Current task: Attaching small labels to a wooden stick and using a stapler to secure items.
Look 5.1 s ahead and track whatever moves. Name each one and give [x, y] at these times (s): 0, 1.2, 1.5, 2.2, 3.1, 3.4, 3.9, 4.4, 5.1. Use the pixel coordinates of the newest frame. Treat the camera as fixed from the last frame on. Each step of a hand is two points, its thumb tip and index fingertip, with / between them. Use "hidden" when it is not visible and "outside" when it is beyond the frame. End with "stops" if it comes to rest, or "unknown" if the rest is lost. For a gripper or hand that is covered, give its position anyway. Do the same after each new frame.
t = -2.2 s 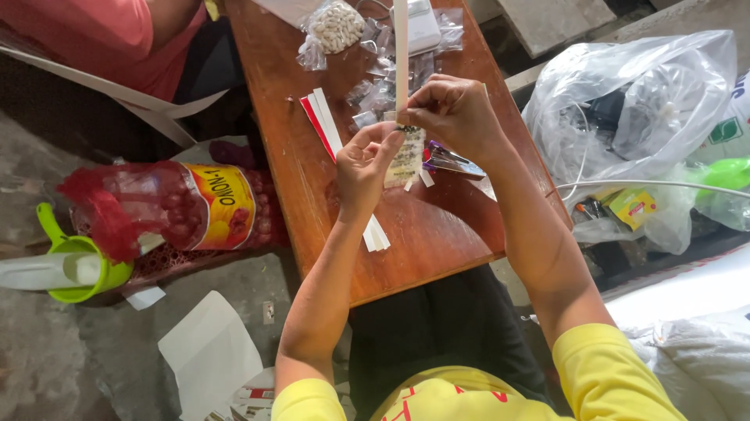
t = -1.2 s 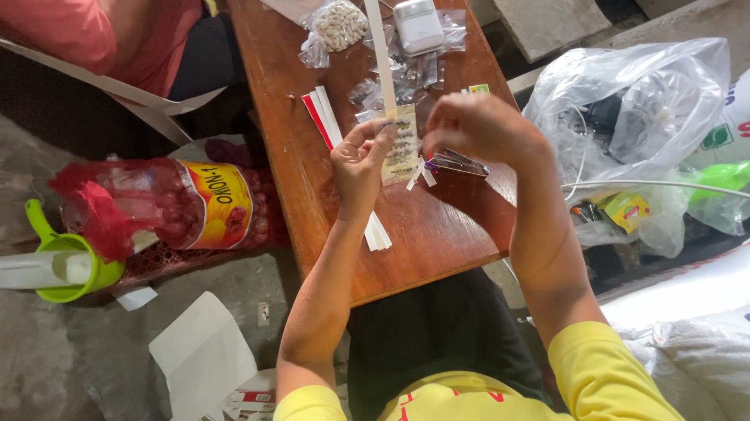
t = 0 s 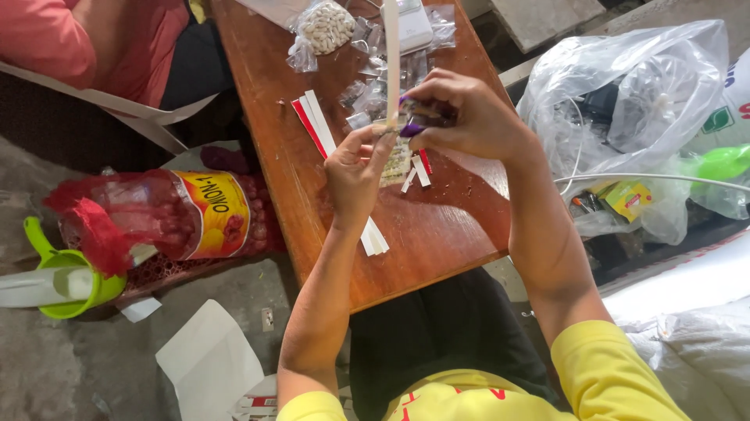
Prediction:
long tan strip with stapled packets: [393, 115] [381, 113] [391, 111] [396, 112] [351, 106] [351, 106] [361, 111] [371, 112] [379, 108]
purple and metal stapler: [427, 117] [414, 122] [412, 127] [410, 125] [455, 117] [456, 108] [442, 99] [419, 59] [412, 106]
left hand: [392, 137]/[389, 130] [380, 135]/[377, 126] [384, 138]/[383, 126] [387, 139]/[383, 124] [356, 124]/[354, 118] [358, 126]/[352, 120] [364, 130]/[360, 123] [372, 132]/[373, 127] [380, 132]/[375, 122]
right hand: [409, 149]/[403, 101] [399, 147]/[389, 105] [395, 155]/[392, 114] [392, 147]/[393, 123] [447, 132]/[447, 117] [447, 123]/[445, 98] [445, 107]/[460, 92] [422, 91]/[413, 46] [393, 136]/[390, 88]

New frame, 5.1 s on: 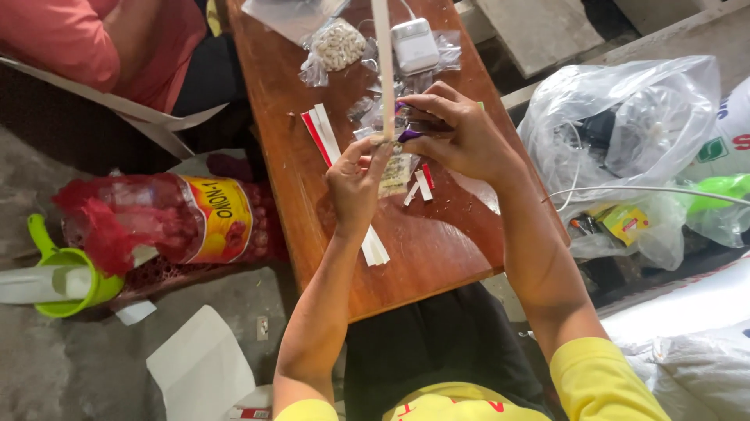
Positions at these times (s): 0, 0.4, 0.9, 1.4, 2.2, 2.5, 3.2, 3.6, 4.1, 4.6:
long tan strip with stapled packets: [389, 124] [398, 123] [404, 125] [405, 128] [380, 126] [295, 114] [333, 122] [373, 135] stops
purple and metal stapler: [422, 123] [415, 141] [415, 142] [413, 143] [427, 142] [429, 176] [452, 185] stops
small clear packet of dark seeds: [405, 164] [405, 164] [405, 164] [405, 164] [405, 164] [405, 164] [397, 158] [408, 130] [402, 135] [415, 126]
left hand: [389, 146]/[385, 137] [391, 151]/[392, 140] [393, 154]/[392, 139] [395, 154]/[393, 140] [378, 147]/[377, 139] [309, 129]/[308, 126] [338, 140]/[337, 139] [373, 158]/[376, 154] [372, 150]/[374, 148] [375, 150]/[371, 145]
right hand: [402, 150]/[401, 106] [395, 162]/[394, 127] [395, 164]/[394, 134] [398, 164]/[395, 135] [424, 166]/[417, 135] [426, 206]/[436, 163] [412, 147]/[407, 146] [419, 121]/[419, 117] [416, 140]/[403, 123] [421, 112]/[423, 113]

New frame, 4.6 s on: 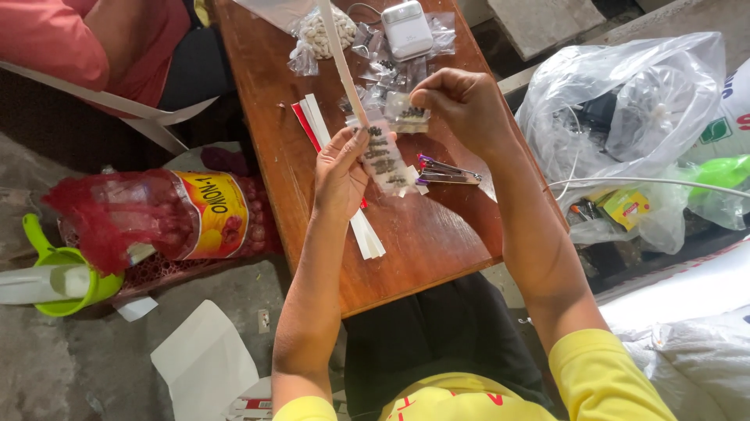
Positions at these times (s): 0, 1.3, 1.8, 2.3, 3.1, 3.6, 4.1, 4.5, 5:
long tan strip with stapled packets: [362, 118] [399, 121] [401, 120] [411, 121] [400, 127] [392, 123] [394, 123] [394, 122] [367, 116]
purple and metal stapler: [448, 173] [448, 173] [448, 173] [448, 173] [448, 173] [448, 173] [448, 173] [448, 173] [428, 170]
small clear packet of dark seeds: [408, 112] [400, 131] [404, 131] [412, 136] [403, 144] [399, 141] [400, 142] [401, 142] hidden
left hand: [366, 138]/[361, 133] [398, 150]/[397, 143] [399, 149]/[396, 142] [407, 152]/[403, 146] [403, 150]/[400, 144] [395, 145]/[394, 140] [404, 146]/[400, 139] [405, 145]/[401, 139] [368, 131]/[368, 131]
right hand: [412, 97]/[414, 98] [404, 116]/[404, 115] [409, 120]/[407, 117] [415, 127]/[415, 124] [400, 135]/[407, 134] [411, 129]/[410, 127] [405, 130]/[402, 132] [403, 130]/[403, 131] [430, 205]/[431, 150]

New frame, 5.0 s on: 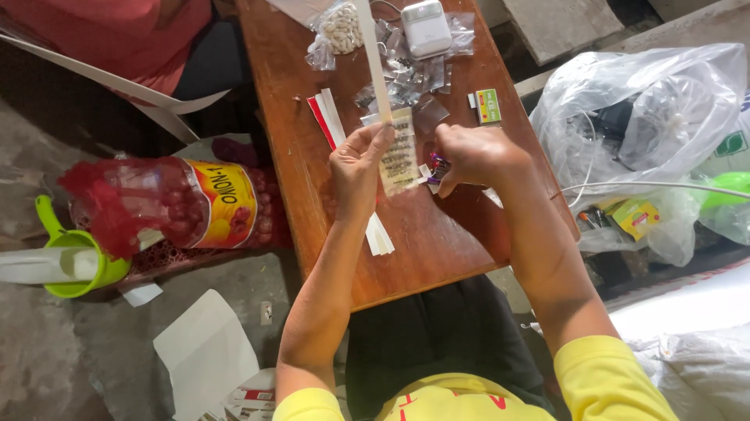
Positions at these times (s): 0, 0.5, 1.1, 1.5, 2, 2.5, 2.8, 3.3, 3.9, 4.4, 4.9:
long tan strip with stapled packets: [386, 112] [388, 114] [403, 119] [407, 120] [411, 120] [422, 120] [421, 121] [417, 120] [321, 101] [343, 102] [352, 99]
purple and metal stapler: [443, 170] [450, 96] [442, 101] [445, 103] [447, 123] [437, 135] [435, 133] [427, 131] [471, 173] stops
left hand: [386, 128]/[386, 128] [391, 134]/[391, 130] [404, 140]/[405, 135] [407, 142]/[408, 136] [410, 143]/[409, 135] [412, 145]/[413, 131] [410, 146]/[411, 134] [402, 153]/[406, 134] [334, 118]/[332, 114] [351, 115]/[354, 117] [358, 117]/[353, 116]
right hand: [443, 204]/[446, 150] [452, 122]/[440, 84] [424, 123]/[426, 88] [427, 126]/[429, 91] [429, 154]/[421, 110] [413, 161]/[415, 130] [413, 156]/[410, 132] [409, 151]/[410, 126] [457, 130]/[447, 112] [431, 127]/[420, 115] [446, 91]/[440, 65]

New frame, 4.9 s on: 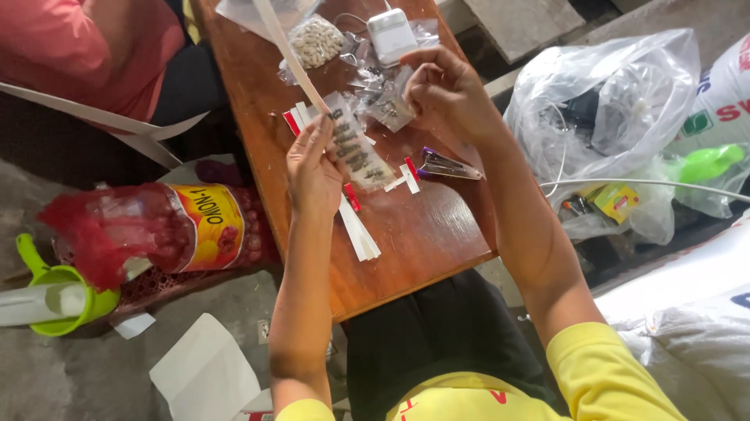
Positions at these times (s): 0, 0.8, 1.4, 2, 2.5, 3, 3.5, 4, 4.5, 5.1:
long tan strip with stapled packets: [322, 108] [364, 123] [357, 121] [365, 119] [359, 120] [351, 120] [345, 120] [359, 123] [386, 114] [390, 117]
small clear packet of dark seeds: [393, 109] [400, 125] [388, 124] [392, 130] [388, 132] [384, 135] [391, 141] [400, 115] [394, 119] [390, 125]
left hand: [329, 124]/[325, 124] [362, 140]/[363, 137] [360, 135]/[366, 128] [363, 139]/[365, 135] [359, 136]/[362, 131] [349, 138]/[353, 132] [350, 133]/[354, 127] [359, 139]/[362, 134] [389, 146]/[387, 137] [401, 151]/[391, 133]
right hand: [411, 92]/[403, 68] [403, 105]/[396, 83] [381, 120]/[384, 114] [388, 125]/[386, 122] [388, 124]/[381, 124] [382, 131]/[380, 127] [383, 135]/[384, 131] [412, 110]/[410, 108] [398, 112]/[396, 108] [390, 113]/[388, 116]

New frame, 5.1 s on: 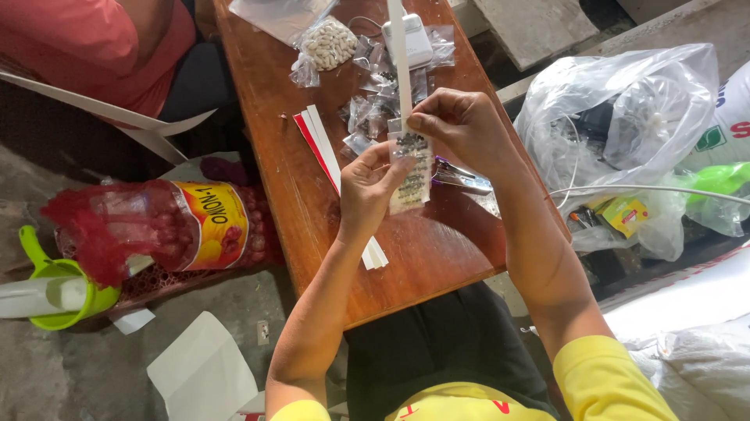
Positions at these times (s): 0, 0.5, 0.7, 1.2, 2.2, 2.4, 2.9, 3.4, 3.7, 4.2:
long tan strip with stapled packets: [408, 125] [387, 130] [385, 130] [386, 129] [379, 129] [381, 130] [382, 131] [382, 131] [393, 133] [405, 133]
purple and metal stapler: [462, 178] [462, 178] [462, 178] [462, 178] [438, 130] [435, 114] [427, 120] [434, 111] [431, 129] [424, 144]
small clear packet of dark seeds: [408, 134] [390, 144] [389, 144] [390, 143] hidden hidden hidden hidden hidden hidden
left hand: [417, 160]/[408, 142] [390, 146]/[388, 137] [390, 145]/[388, 138] [388, 144]/[387, 138] [381, 144]/[380, 140] [383, 147]/[384, 148] [384, 148]/[386, 144] [385, 148]/[384, 145] [396, 149]/[393, 139] [398, 155]/[399, 144]
right hand: [408, 122]/[405, 124] [393, 132]/[393, 130] [391, 131]/[392, 129] [399, 132]/[397, 124] [434, 157]/[429, 125] [417, 133]/[410, 114] [399, 139]/[403, 115] [426, 140]/[417, 101] [414, 161]/[410, 113] [404, 169]/[399, 139]

